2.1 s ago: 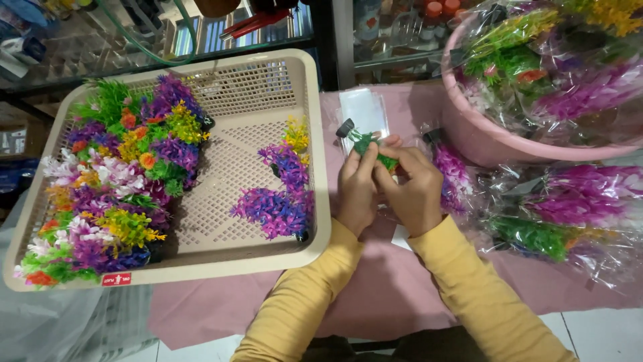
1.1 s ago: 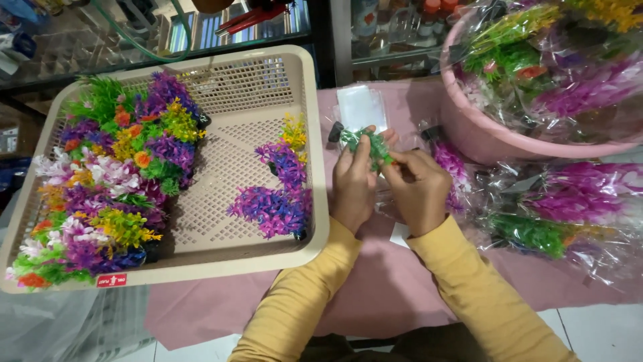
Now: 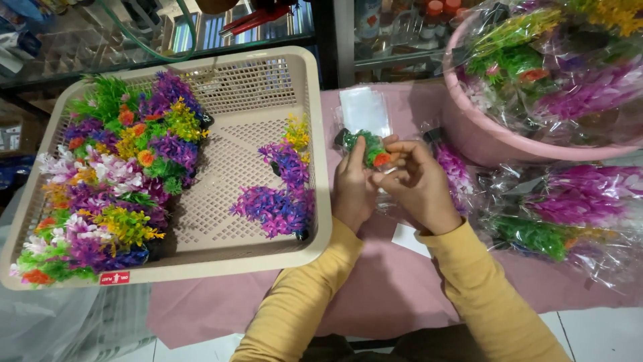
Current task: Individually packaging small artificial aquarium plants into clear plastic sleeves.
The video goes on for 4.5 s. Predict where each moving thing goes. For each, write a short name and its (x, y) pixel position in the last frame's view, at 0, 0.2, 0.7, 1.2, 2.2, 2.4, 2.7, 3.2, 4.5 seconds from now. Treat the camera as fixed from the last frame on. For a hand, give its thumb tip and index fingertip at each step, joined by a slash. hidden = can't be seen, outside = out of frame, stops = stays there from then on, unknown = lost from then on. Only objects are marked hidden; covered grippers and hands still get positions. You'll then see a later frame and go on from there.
green artificial plant with orange flower: (367, 147) (367, 147) (365, 144) (370, 140) (383, 139) (384, 138) (379, 135) (377, 149) (387, 144)
clear plastic sleeve: (364, 144) (364, 145) (361, 142) (367, 137) (379, 136) (381, 135) (376, 132) (373, 145) (384, 139)
left hand: (363, 138)/(378, 139) (366, 136)/(382, 139) (363, 138)/(381, 142) (376, 135)/(382, 136) (391, 158)/(380, 147) (389, 158)/(384, 149) (387, 160)/(386, 154) (383, 164)/(375, 147) (377, 142)/(378, 133)
right hand: (378, 175)/(389, 147) (385, 164)/(393, 146) (395, 162)/(396, 154) (397, 155)/(395, 154) (406, 156)/(406, 144) (400, 156)/(400, 152) (402, 156)/(404, 153) (395, 157)/(398, 160) (398, 137)/(397, 131)

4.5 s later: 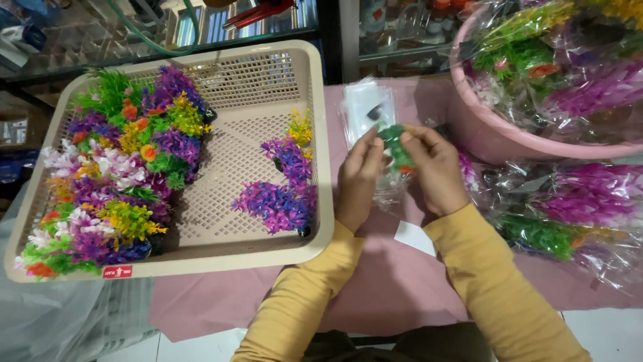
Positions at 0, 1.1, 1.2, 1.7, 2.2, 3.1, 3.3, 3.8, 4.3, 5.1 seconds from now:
green artificial plant with orange flower: (392, 141) (367, 143) (367, 142) (367, 143) (377, 136) (379, 135) (377, 136) (369, 134) (372, 135) (381, 147)
clear plastic sleeve: (389, 136) (362, 141) (362, 140) (363, 141) (374, 134) (377, 133) (375, 135) (369, 136) (372, 136) (380, 145)
left hand: (382, 139)/(383, 129) (372, 132)/(355, 137) (374, 130)/(355, 136) (369, 132)/(353, 131) (382, 136)/(362, 124) (372, 139)/(382, 150) (369, 136)/(378, 149) (357, 139)/(373, 137) (360, 133)/(380, 127) (373, 136)/(377, 124)
right hand: (404, 133)/(403, 127) (383, 160)/(394, 160) (396, 156)/(399, 158) (386, 163)/(403, 143) (390, 162)/(394, 155) (396, 172)/(399, 145) (396, 174)/(401, 136) (392, 180)/(399, 140) (388, 180)/(401, 140) (387, 180)/(393, 184)

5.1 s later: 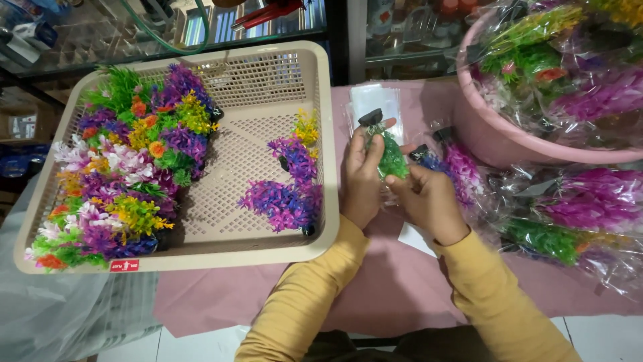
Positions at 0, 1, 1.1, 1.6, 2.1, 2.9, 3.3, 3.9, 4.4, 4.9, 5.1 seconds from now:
green artificial plant with orange flower: (387, 150) (419, 156) (457, 148) (456, 160) (446, 155) (468, 169) stops
clear plastic sleeve: (386, 148) (416, 154) (455, 145) (453, 156) (442, 152) (464, 166) stops
green artificial plant with orange flower: (174, 163) (174, 163) (174, 163) (174, 163) (174, 163) (158, 154) (161, 155) (368, 84) (385, 133) (387, 146) (409, 147)
purple and blue artificial plant: (189, 143) (189, 143) (189, 143) (189, 143) (189, 143) (189, 143) (202, 187) (248, 173) stops
left hand: (380, 139)/(383, 126) (386, 141)/(394, 121) (377, 141)/(388, 119) (391, 145)/(411, 137) (387, 147)/(400, 143) (394, 150)/(394, 137) (387, 148)/(391, 137) (361, 141)/(352, 115) (366, 150)/(366, 133) (371, 145)/(378, 123) (362, 143)/(362, 116)
right hand: (392, 182)/(398, 187) (422, 181)/(434, 160) (460, 171)/(476, 149) (474, 197)/(470, 174) (444, 195)/(459, 156) (173, 173)/(170, 172) (160, 163)/(162, 156) (389, 87)/(394, 73) (413, 135)/(412, 123) (373, 157)/(369, 135) (394, 136)/(391, 138)

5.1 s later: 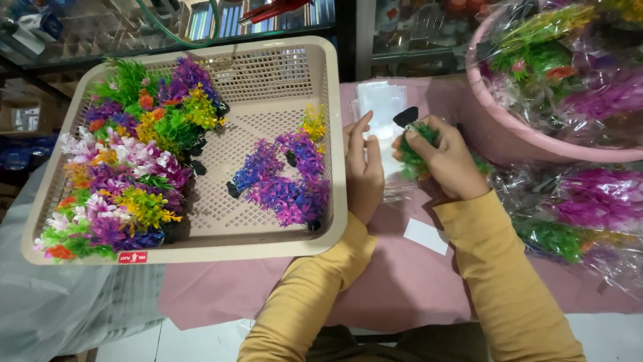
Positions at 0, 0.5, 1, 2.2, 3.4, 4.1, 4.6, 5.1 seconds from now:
clear plastic sleeve: hidden (381, 129) (379, 126) (388, 155) (390, 153) (388, 157) (390, 152) (391, 150)
left hand: (371, 138)/(372, 111) (378, 154)/(381, 138) (377, 153)/(378, 137) (388, 143)/(385, 127) (381, 143)/(383, 139) (382, 136)/(379, 130) (380, 136)/(386, 129) (382, 139)/(391, 128)
right hand: (402, 131)/(399, 134) (393, 160)/(415, 144) (407, 149)/(419, 143) (406, 142)/(415, 130) (400, 138)/(414, 128) (396, 151)/(394, 136) (405, 136)/(399, 131) (411, 132)/(403, 131)

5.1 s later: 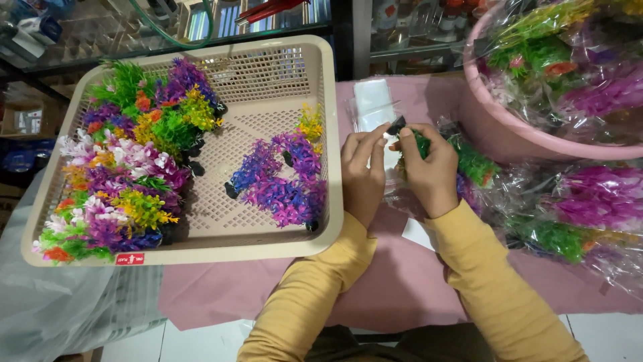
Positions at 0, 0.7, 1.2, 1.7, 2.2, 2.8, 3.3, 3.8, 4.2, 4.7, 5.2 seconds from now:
green artificial plant with orange flower: (413, 144) (414, 146) (412, 148) (406, 150) (398, 154) (400, 153) (413, 146) (408, 153) (406, 149) (397, 147) (389, 147)
clear plastic sleeve: (389, 150) (386, 147) (389, 146) (384, 139) (380, 137) (379, 132) (377, 127) (376, 126) (373, 123) (369, 119) (365, 118)
left hand: (379, 139)/(388, 127) (386, 140)/(387, 131) (387, 137)/(389, 134) (385, 141)/(373, 136) (377, 134)/(378, 120) (379, 132)/(382, 117) (395, 135)/(393, 118) (380, 130)/(375, 110) (392, 141)/(391, 114) (378, 135)/(389, 116) (373, 140)/(379, 113)
right hand: (409, 132)/(401, 131) (411, 133)/(408, 138) (399, 138)/(415, 125) (408, 130)/(403, 126) (404, 134)/(402, 127) (411, 134)/(396, 128) (406, 144)/(410, 141) (401, 149)/(404, 141) (403, 143)/(407, 133) (393, 155)/(404, 144) (398, 147)/(394, 141)

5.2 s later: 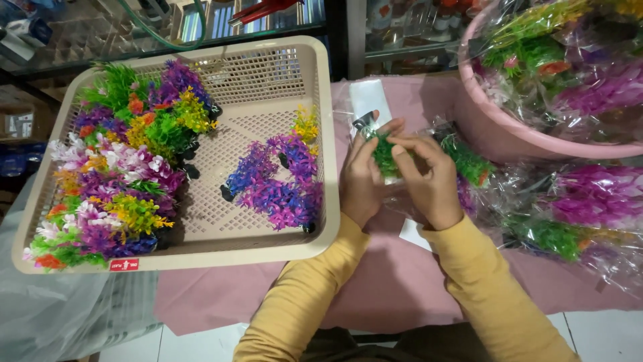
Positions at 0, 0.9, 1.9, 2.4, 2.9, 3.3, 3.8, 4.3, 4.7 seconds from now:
green artificial plant with orange flower: (384, 148) (387, 148) (396, 142) (399, 141) (389, 140) (389, 144) (384, 139) (395, 138) (387, 138)
clear plastic sleeve: (360, 120) (361, 102) (371, 107) (379, 109) (375, 110) (381, 118) (374, 114) (368, 111) (363, 121)
left hand: (368, 141)/(374, 114) (373, 129)/(390, 120) (371, 139)/(374, 121) (393, 141)/(391, 124) (389, 141)/(387, 122) (401, 147)/(389, 127) (386, 136)/(376, 119) (381, 132)/(381, 121) (392, 137)/(395, 131)
right hand: (393, 148)/(389, 142) (387, 157)/(397, 142) (407, 151)/(412, 141) (402, 150)/(403, 134) (421, 137)/(411, 126) (400, 147)/(402, 138) (411, 138)/(401, 137) (386, 152)/(407, 131) (395, 150)/(403, 145)

